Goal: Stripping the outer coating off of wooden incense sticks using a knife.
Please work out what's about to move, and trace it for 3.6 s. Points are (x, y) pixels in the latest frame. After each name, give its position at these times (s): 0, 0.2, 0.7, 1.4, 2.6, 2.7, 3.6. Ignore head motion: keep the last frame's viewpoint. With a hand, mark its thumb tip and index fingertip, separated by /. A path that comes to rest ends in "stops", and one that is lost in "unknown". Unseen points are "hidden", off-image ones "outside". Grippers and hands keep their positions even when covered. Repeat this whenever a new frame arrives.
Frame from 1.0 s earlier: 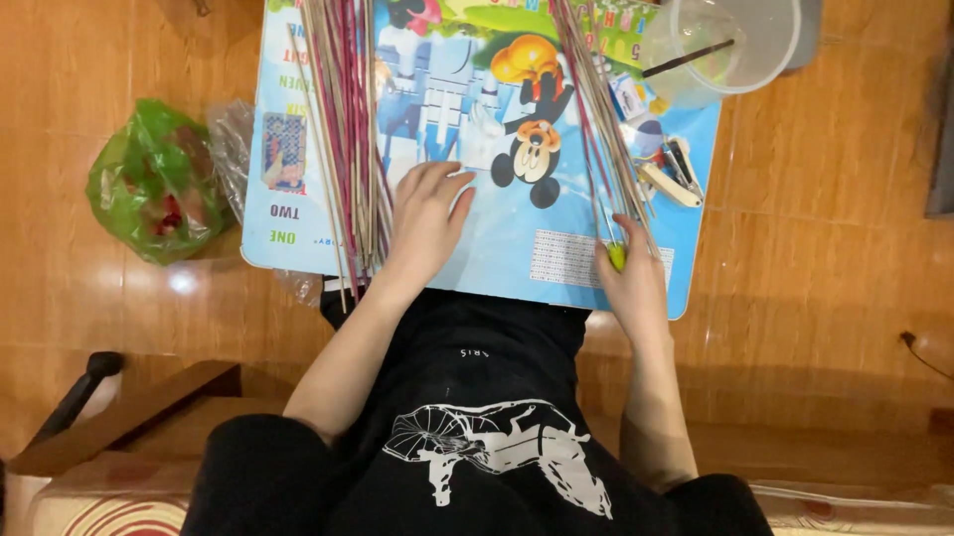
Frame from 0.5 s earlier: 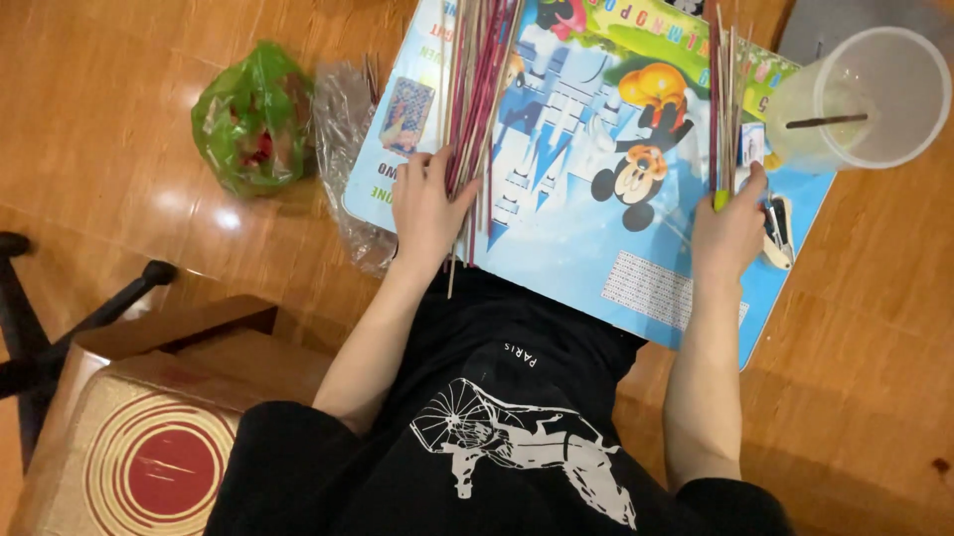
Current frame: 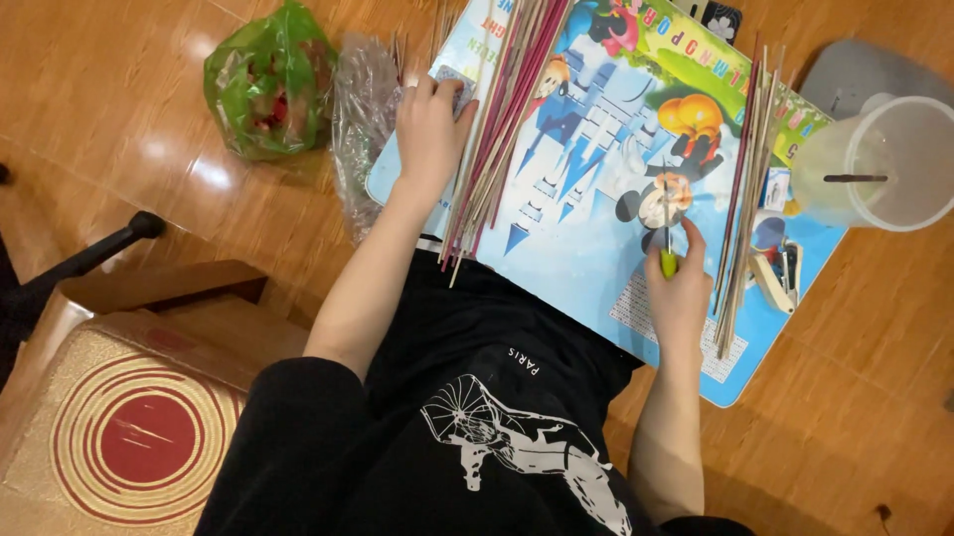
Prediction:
knife with lime-green handle: (668, 243) (664, 238) (684, 220) (726, 218) outside (953, 239) (793, 167)
thin wooden incense stick: hidden hidden (551, 146) (690, 172) (633, 348) (633, 330) (628, 284)
left hand: (470, 103)/(457, 87) (468, 96)/(458, 87) (554, 124)/(554, 117) (652, 204)/(659, 188) (683, 347)/(708, 327) (687, 316)/(705, 300) (684, 275)/(711, 216)
right hand: (653, 249)/(691, 219) (649, 250)/(677, 221) (653, 242)/(690, 213) (670, 236)/(714, 199) (911, 210)/outside (902, 224)/outside (753, 163)/(776, 148)

